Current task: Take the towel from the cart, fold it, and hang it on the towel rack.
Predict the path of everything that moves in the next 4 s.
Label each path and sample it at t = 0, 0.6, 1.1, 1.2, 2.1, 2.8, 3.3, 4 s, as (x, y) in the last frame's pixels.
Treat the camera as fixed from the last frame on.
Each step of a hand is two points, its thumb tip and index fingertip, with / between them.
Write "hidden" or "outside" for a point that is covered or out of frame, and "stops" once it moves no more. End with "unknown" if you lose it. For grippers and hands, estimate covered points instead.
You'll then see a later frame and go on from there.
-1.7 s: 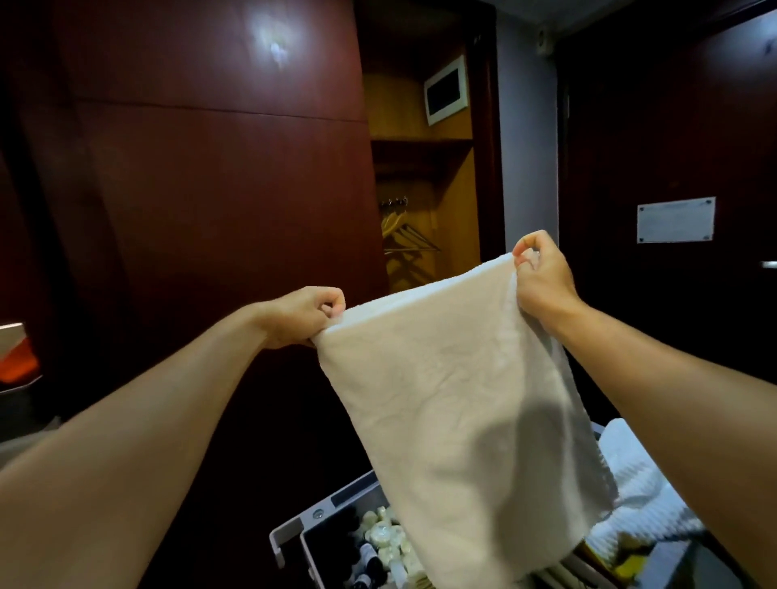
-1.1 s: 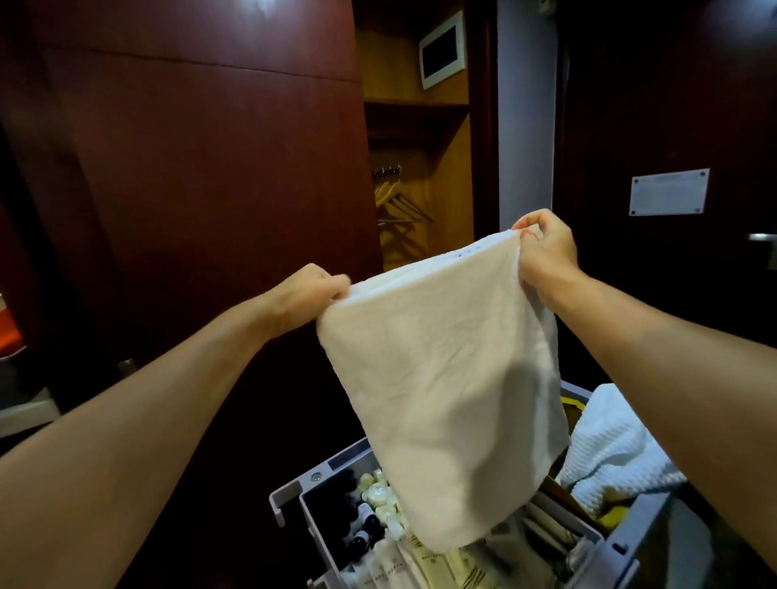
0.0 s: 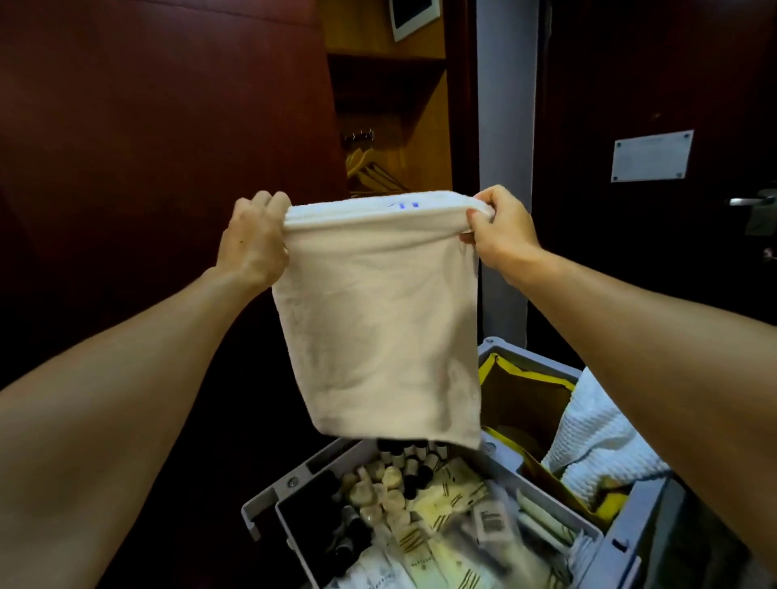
white towel with blue logo: (382, 318) (427, 523) (432, 556) (417, 545) (422, 529) (436, 535) (429, 544) (426, 574)
left hand: (265, 235)/(283, 221) (303, 510)/(315, 511) outside/(349, 544) outside/(352, 544) (384, 461)/(381, 483) (387, 457)/(373, 411) (402, 536)/(387, 492) outside
right hand: (476, 207)/(471, 209) (537, 478)/(548, 491) outside/(463, 545) outside/(405, 540) outside outside outside outside

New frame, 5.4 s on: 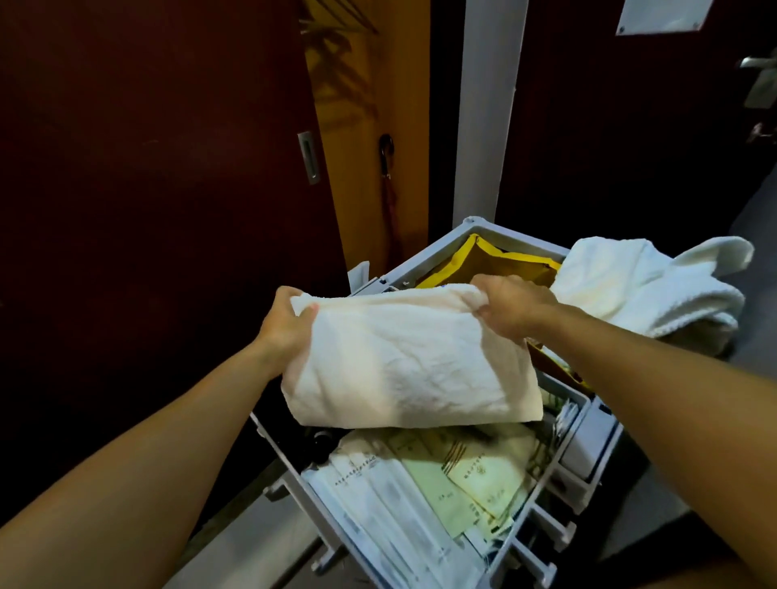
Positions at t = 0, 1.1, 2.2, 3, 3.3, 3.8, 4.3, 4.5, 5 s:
white towel with blue logo: (410, 358) (405, 369) (411, 351) (417, 343) (447, 379) outside hidden hidden hidden
left hand: (310, 300)/(303, 296) (369, 336)/(348, 309) (374, 414)/(361, 356) (342, 380)/(328, 318) (353, 413)/(348, 335) outside unknown
right hand: (471, 300)/(474, 298) (416, 324)/(437, 294) (449, 394)/(437, 342) (498, 387)/(496, 328) (543, 429)/(545, 354) outside unknown

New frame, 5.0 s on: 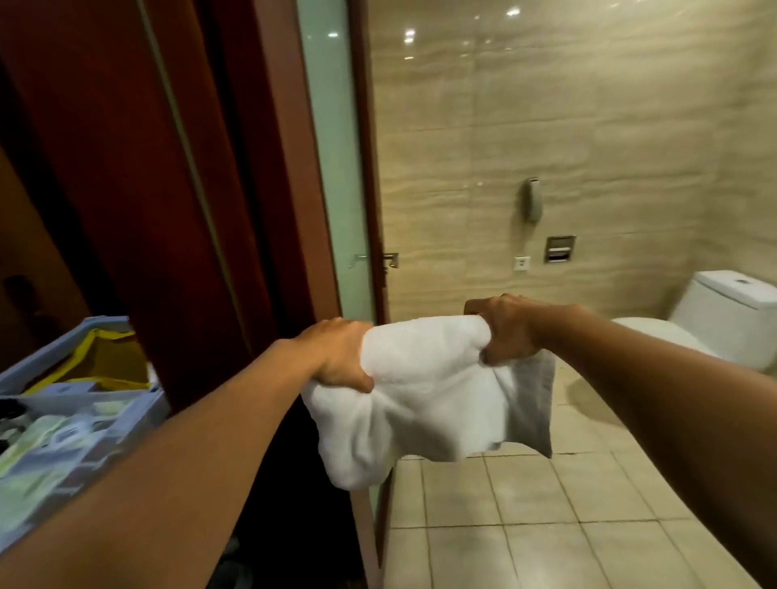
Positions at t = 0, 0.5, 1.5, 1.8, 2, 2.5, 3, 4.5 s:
white towel with blue logo: (427, 386) (566, 325) (717, 203) outside outside outside outside outside
left hand: (374, 389)/(377, 348) (511, 319)/(516, 291) (680, 207)/(702, 193) (748, 195)/(775, 177) outside outside outside outside
right hand: (479, 361)/(465, 331) (616, 317)/(604, 289) outside outside outside outside outside outside

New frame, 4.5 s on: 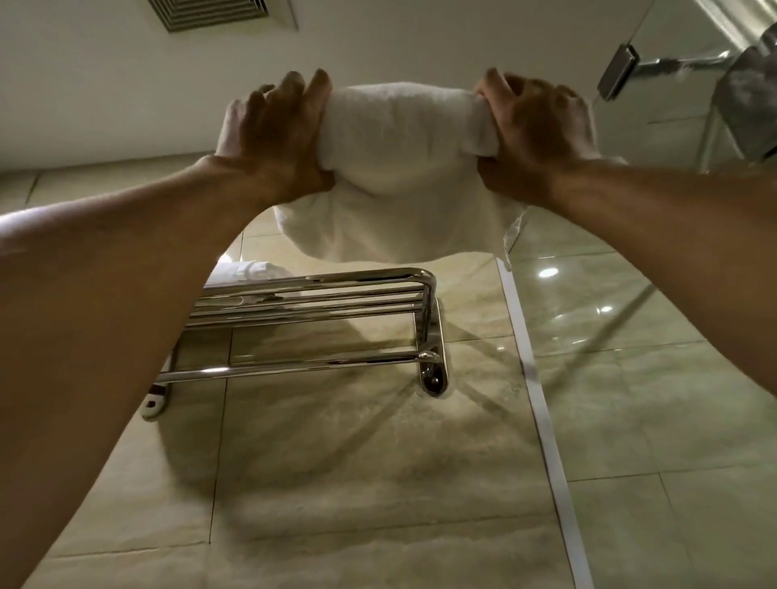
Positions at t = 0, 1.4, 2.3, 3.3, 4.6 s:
white towel with blue logo: (404, 170) (361, 257) (347, 268) (337, 251) hidden
left hand: (333, 177)/(321, 94) (289, 274)/(302, 224) (318, 274)/(283, 238) (277, 465)/(281, 447) unknown
right hand: (484, 154)/(485, 91) (454, 255)/(439, 217) (356, 274)/(391, 234) (439, 459)/(439, 441) unknown

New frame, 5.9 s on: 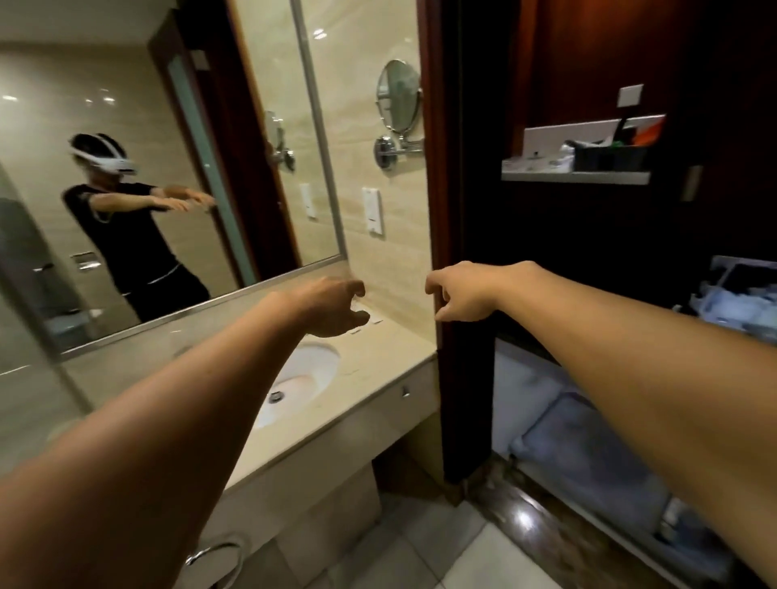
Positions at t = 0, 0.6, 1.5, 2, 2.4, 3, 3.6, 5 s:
left hand: (369, 314)/(364, 292) (533, 246)/(527, 236) (723, 223)/(724, 220) outside outside outside outside outside
right hand: (437, 314)/(428, 290) (592, 257)/(585, 242) outside outside outside outside outside outside

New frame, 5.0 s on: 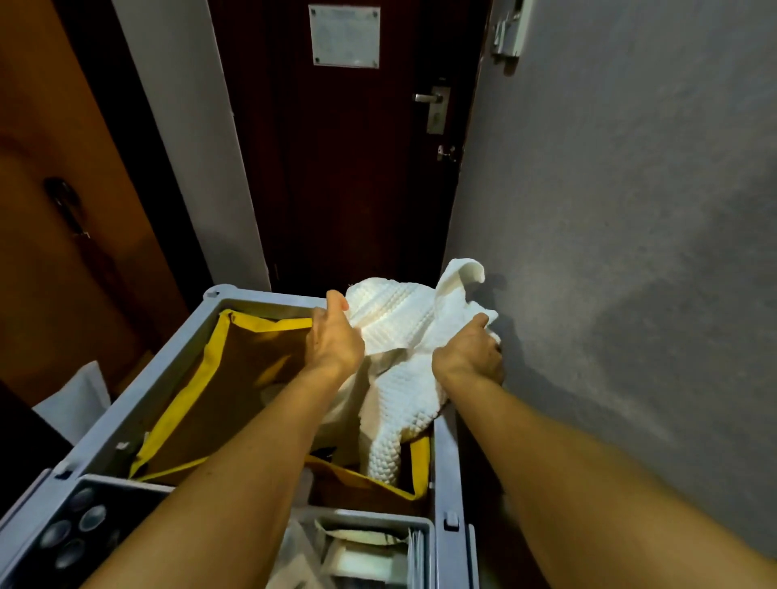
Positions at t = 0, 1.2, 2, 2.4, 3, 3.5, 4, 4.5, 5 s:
white waffle-textured towel: (410, 334) (408, 319) (415, 333) (414, 345) (384, 274) (183, 310) outside outside hidden
left hand: (352, 327)/(347, 305) (390, 316)/(387, 311) (419, 356)/(382, 279) (393, 277)/(407, 276) (355, 135)/(349, 147) outside outside outside outside
right hand: (444, 346)/(476, 323) (398, 341)/(428, 298) (438, 235)/(429, 228) (402, 244)/(413, 221) (439, 190)/(457, 201) (260, 66)/(298, 217) (88, 512)/(156, 535) outside/(241, 571) outside

